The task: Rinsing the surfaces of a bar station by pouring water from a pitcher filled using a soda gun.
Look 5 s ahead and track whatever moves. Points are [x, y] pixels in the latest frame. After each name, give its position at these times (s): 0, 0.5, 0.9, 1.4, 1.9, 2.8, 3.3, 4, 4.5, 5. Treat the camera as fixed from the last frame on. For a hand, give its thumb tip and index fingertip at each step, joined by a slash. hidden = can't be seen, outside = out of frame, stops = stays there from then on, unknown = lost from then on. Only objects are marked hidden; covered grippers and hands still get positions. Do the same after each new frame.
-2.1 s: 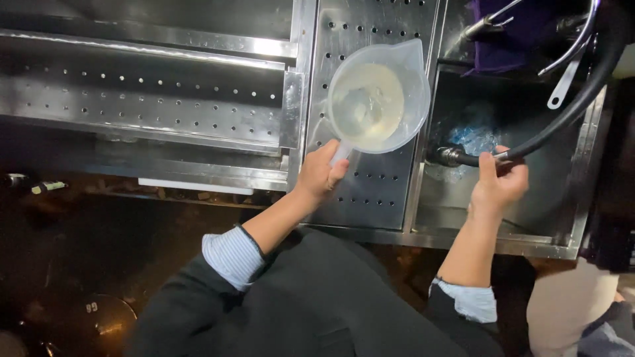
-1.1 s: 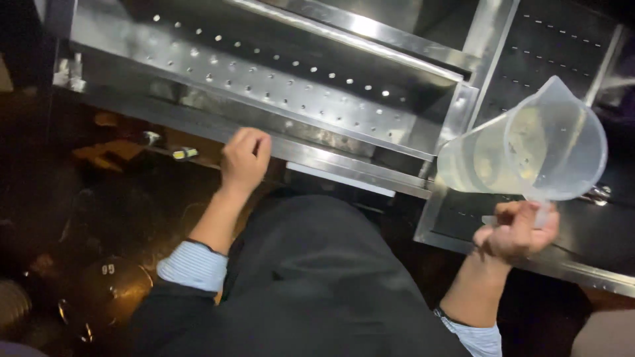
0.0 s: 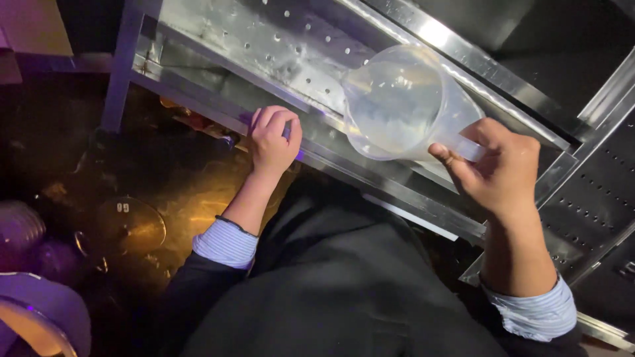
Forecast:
clear plastic pitcher: [409, 106] [481, 155] [543, 210] [550, 232] [493, 195] [438, 150] [448, 152] [359, 111] [471, 189] [533, 246]
left hand: [292, 117]/[295, 120] [295, 119]/[298, 122] [298, 121]/[300, 124] [280, 96]/[252, 85] [280, 87]/[275, 85] [284, 85]/[278, 84] [255, 74]/[241, 81] [205, 89]/[224, 74] [281, 109]/[280, 104] [335, 130]/[320, 122]
right hand: [432, 148]/[470, 153] [505, 197]/[539, 208] [560, 247]/[587, 266] [567, 266]/[588, 286] [519, 233]/[550, 245] [447, 191]/[486, 178] [458, 187]/[503, 189] [371, 142]/[411, 134] [471, 221]/[511, 229] [542, 274]/[569, 286]

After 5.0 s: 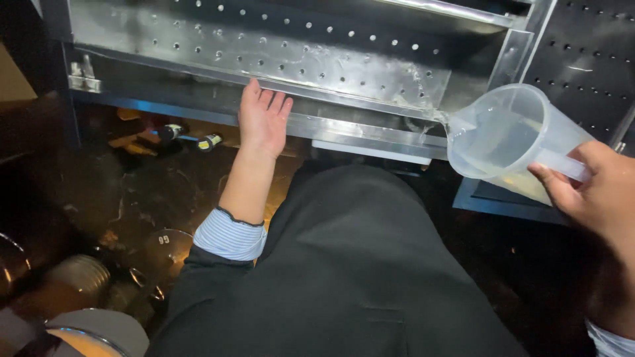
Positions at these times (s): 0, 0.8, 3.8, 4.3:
clear plastic pitcher: [516, 142] [597, 98] [396, 17] [604, 71]
left hand: [251, 82]/[253, 86] [262, 82]/[255, 88] [217, 112]/[207, 89] [336, 108]/[325, 84]
right hand: [533, 169]/[571, 172] [620, 118]/outside [405, 8]/[434, 30] [584, 184]/[578, 165]

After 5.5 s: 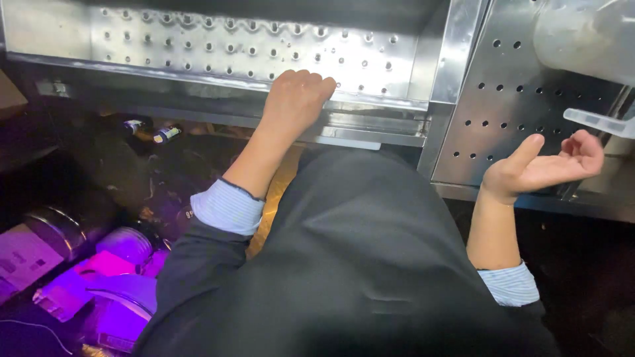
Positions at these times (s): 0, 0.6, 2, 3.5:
left hand: [296, 99]/[312, 101] [314, 92]/[319, 94] [287, 121]/[279, 97] [118, 60]/[139, 64]
right hand: [539, 136]/[577, 137] [522, 128]/[551, 122] [579, 147]/[631, 152] [363, 97]/[370, 92]

